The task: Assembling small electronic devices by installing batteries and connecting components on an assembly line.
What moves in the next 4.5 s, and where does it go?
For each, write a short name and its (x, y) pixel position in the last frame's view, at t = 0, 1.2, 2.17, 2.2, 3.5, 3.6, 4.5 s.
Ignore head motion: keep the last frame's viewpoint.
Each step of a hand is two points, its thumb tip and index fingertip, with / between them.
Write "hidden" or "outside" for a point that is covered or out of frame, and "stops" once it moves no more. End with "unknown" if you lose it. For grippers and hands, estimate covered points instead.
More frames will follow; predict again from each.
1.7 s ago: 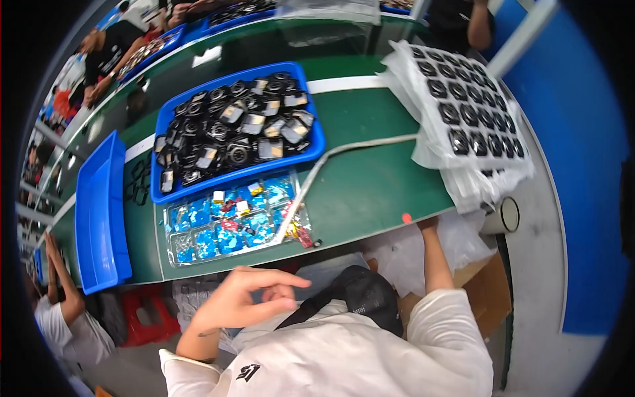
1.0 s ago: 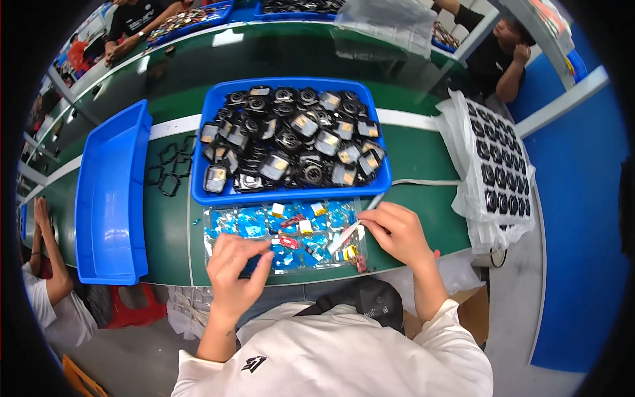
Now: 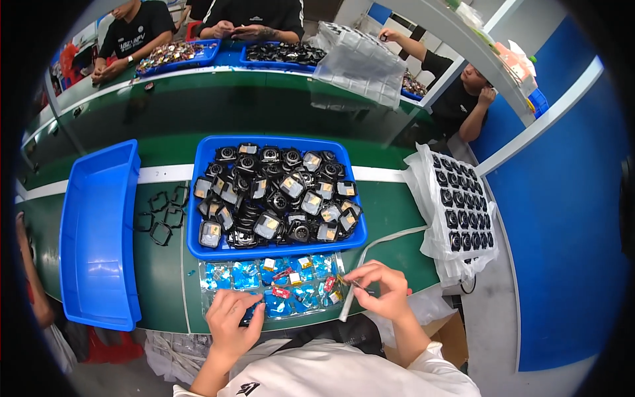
empty blue plastic tray: (100, 236) (93, 217) (391, 95) (393, 98) (421, 120) stops
left hand: (259, 306)/(259, 300) (73, 298)/(74, 288) (367, 97)/(356, 93) (371, 98)/(361, 93) (403, 131)/(401, 127) (403, 131)/(401, 126) (401, 138)/(402, 129)
right hand: (353, 290)/(360, 286) (307, 290)/(306, 282) (343, 250)/(349, 246) (344, 248)/(350, 246) (334, 250)/(333, 240) stops

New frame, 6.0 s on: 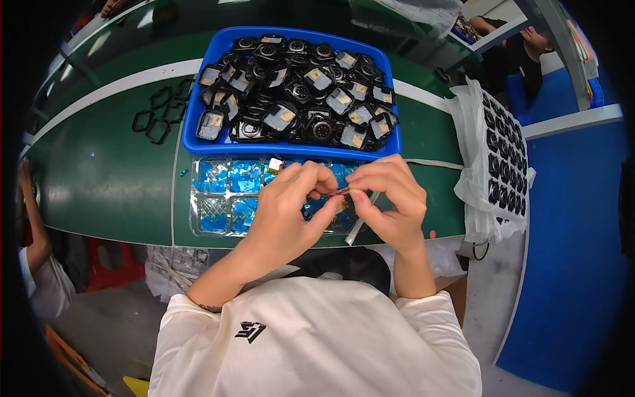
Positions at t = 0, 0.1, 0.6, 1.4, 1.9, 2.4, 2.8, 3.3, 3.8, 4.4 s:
red circuit board with battery: (342, 194) (349, 189) (306, 201) (282, 210) (292, 218) (308, 189) (308, 193) (340, 198) (325, 195) (203, 34)
black smartwatch case: (382, 125) (382, 125) (382, 125) (382, 125) (385, 125) (332, 177) (330, 179) (337, 184) (324, 180) (205, 33)
left hand: (336, 202)/(335, 188) (332, 201)/(335, 191) (296, 208)/(300, 188) (295, 229)/(294, 223) (301, 228)/(299, 221) (309, 185)/(309, 179) (308, 184)/(307, 179) (301, 200)/(301, 193) (290, 189)/(284, 180) (195, 35)/(181, 44)
right hand: (353, 190)/(357, 187) (351, 183)/(356, 177) (323, 211)/(323, 195) (325, 197)/(327, 187) (391, 128)/(400, 118) (325, 194)/(322, 161) (322, 188)/(319, 165) (322, 185)/(327, 169) (307, 191)/(307, 171) (315, 196)/(322, 180)

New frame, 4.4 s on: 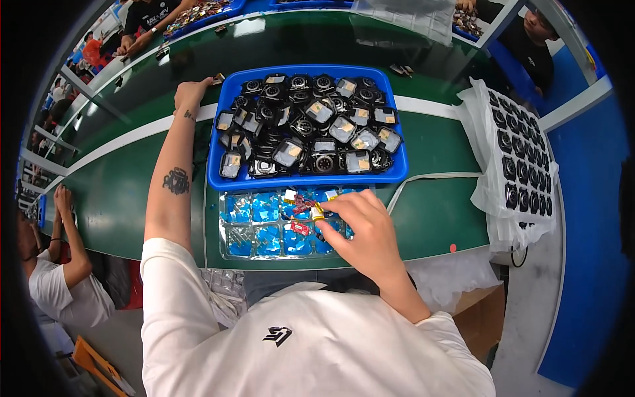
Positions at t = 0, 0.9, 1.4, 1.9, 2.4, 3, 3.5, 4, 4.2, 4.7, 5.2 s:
red circuit board with battery: (216, 78) (168, 114) stops
red circuit board with battery: (301, 228) (313, 212) (303, 227) (297, 234) (299, 255) (283, 240) (291, 228) (292, 222) (297, 223) (314, 221) (313, 230)
black smartwatch case: (218, 76) (170, 110) stops
black smartwatch case: (357, 162) (357, 162) (357, 162) (357, 162) (357, 162) (357, 162) (339, 197) (329, 212) (333, 211) (332, 212) (327, 223)
left hand: (210, 79)/(199, 88) (310, 226)/(305, 213) (300, 238)/(300, 230) (298, 236)/(294, 234) (314, 257)/(311, 248) (300, 239)/(298, 238) (320, 218)/(319, 217) (314, 213)/(316, 211) (319, 215)/(321, 210) (318, 225)/(318, 212) (319, 225)/(309, 218)
right hand: (326, 222)/(331, 207) (320, 219)/(322, 209) (319, 241)/(311, 230) (315, 243)/(314, 226) (330, 242)/(328, 247) (360, 188)/(363, 160) (349, 199)/(351, 180) (335, 218)/(335, 199) (335, 211)/(336, 196) (337, 205)/(341, 190) (335, 220)/(341, 207)

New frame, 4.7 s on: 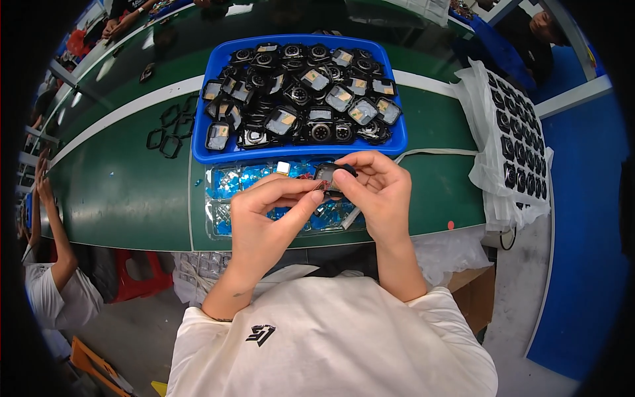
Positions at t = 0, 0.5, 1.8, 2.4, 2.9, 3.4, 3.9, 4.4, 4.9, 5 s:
red circuit board with battery: (317, 187) (314, 196) (397, 48) stops
red circuit board with battery: hidden hidden (300, 180) (323, 192) (312, 196) (294, 203) (303, 218) (284, 218) (277, 216) (274, 215)
black smartwatch case: (334, 179) (332, 190) (397, 45) stops
left hand: (315, 196)/(315, 182) (316, 197)/(305, 189) (287, 189)/(285, 175) (310, 193)/(314, 184) (300, 206)/(295, 196) (304, 209)/(298, 200) (316, 222)/(312, 212) (306, 223)/(305, 215) (297, 220)/(296, 214) (294, 219)/(292, 213)
right hand: (336, 174)/(340, 158) (334, 191)/(341, 176) (424, 39)/(429, 44) (349, 155)/(348, 134) (326, 193)/(328, 178) (326, 197)/(327, 184) (333, 205)/(334, 204) (337, 199)/(334, 198) (341, 141)/(343, 124) (342, 146)/(343, 135)

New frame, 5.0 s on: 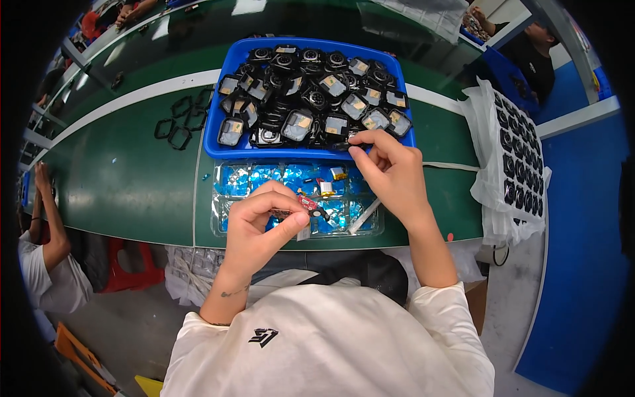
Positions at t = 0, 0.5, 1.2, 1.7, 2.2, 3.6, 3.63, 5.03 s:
red circuit board with battery: (286, 214) (298, 208) (302, 186) (302, 193) (320, 191) (433, 64) (433, 64) (410, 71)
black smartwatch case: (357, 144) (342, 160) (335, 182) (335, 184) (337, 185) (434, 60) (436, 61) (408, 68)
left hand: (306, 219)/(305, 213) (314, 211)/(312, 207) (320, 185)/(320, 181) (321, 188)/(319, 183) (314, 200)/(312, 190) (312, 204)/(312, 198) (310, 203)/(310, 197) (314, 225)/(308, 209)
right hand: (355, 152)/(357, 142) (349, 159)/(361, 163) (336, 188)/(333, 164) (336, 188)/(336, 174) (336, 185)/(338, 174) (437, 57)/(438, 66) (440, 57)/(442, 67) (332, 216)/(334, 210)

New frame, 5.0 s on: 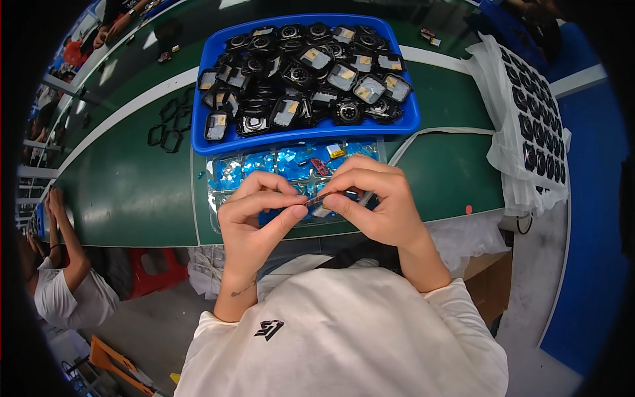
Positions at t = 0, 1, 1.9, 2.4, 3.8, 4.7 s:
red circuit board with battery: (314, 200) (288, 209) (273, 209) (286, 195) (309, 190) (312, 197)
black smartwatch case: (369, 89) (369, 89) (332, 110) (317, 177) (324, 177) (316, 195)
left hand: (309, 213)/(300, 196) (317, 208)/(313, 206) (293, 210)/(292, 209) (307, 186)/(306, 180) (300, 199)/(297, 188) (303, 200)/(294, 194)
right hand: (327, 200)/(329, 194) (338, 205)/(333, 194) (345, 124)/(344, 119) (325, 187)/(320, 161) (322, 173)/(320, 162) (322, 204)/(320, 183)

